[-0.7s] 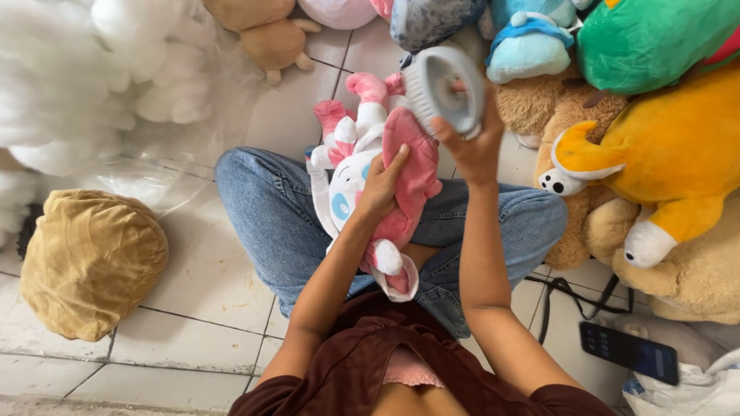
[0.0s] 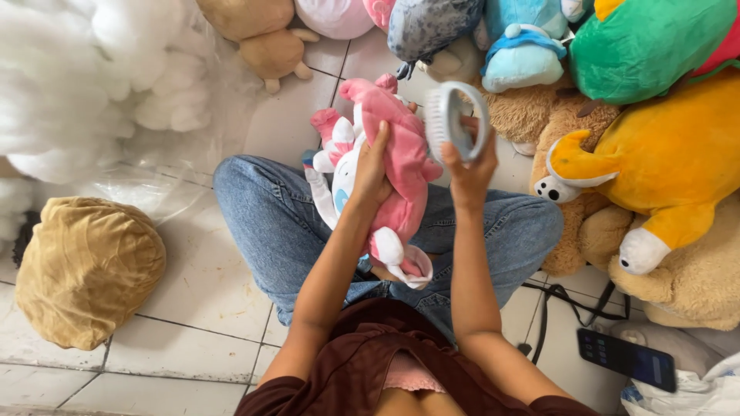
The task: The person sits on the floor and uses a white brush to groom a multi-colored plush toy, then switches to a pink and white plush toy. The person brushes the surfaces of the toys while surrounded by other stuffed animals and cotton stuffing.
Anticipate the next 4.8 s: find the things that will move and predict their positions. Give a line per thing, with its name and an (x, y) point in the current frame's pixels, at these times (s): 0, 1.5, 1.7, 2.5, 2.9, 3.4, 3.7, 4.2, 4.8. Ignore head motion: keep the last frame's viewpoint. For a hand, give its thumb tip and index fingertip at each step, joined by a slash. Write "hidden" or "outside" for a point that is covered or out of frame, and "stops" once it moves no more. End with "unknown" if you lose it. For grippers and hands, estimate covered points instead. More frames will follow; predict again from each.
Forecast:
pink and white plush toy: (377, 179) (371, 182) (369, 180) stops
white scrub brush with loop handle: (457, 122) (424, 176) (429, 156) (444, 142) (411, 150) (405, 153) (435, 135) (411, 139) (430, 149)
left hand: (387, 109)/(400, 116) (358, 119)/(367, 118) (356, 114)/(366, 112) (345, 107)/(355, 106) (346, 118)/(355, 112) (345, 115)/(354, 109) (346, 114)/(360, 112) (353, 121)/(362, 109) (350, 132)/(360, 132)
right hand: (437, 145)/(463, 122) (414, 196)/(438, 176) (415, 174)/(439, 157) (425, 158)/(447, 143) (398, 168)/(418, 149) (390, 172)/(423, 145) (422, 151)/(448, 133) (410, 153)/(419, 142) (439, 146)/(427, 152)

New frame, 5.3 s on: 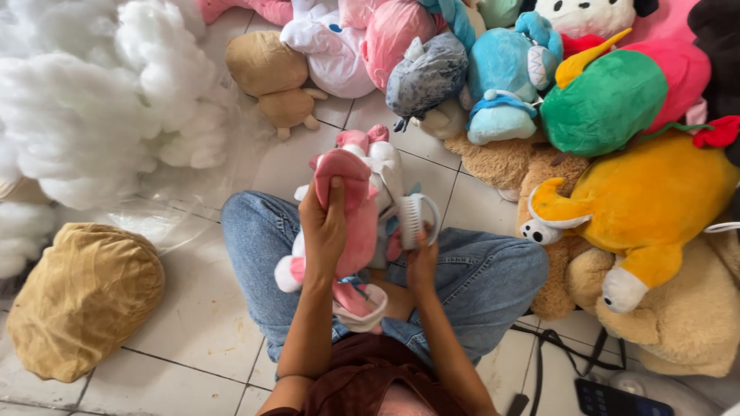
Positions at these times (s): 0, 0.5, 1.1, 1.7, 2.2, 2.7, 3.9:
pink and white plush toy: (347, 220) (334, 182) (353, 124) (355, 154) (367, 173) (390, 193) (400, 199)
white scrub brush with loop handle: (417, 220) (428, 226) (444, 236) (424, 138) (419, 152) (458, 175) (428, 152)
left hand: (337, 180)/(350, 191) (434, 260)/(432, 265) (303, 172)/(311, 191) (355, 176)/(369, 165) (325, 162)/(331, 143) (436, 152)/(423, 141) (408, 119)/(410, 127)
right hand: (420, 226)/(423, 222) (389, 240)/(403, 215) (438, 256)/(452, 231) (410, 157)/(435, 142) (404, 172)/(431, 158) (449, 194)/(467, 184) (427, 169)/(450, 140)

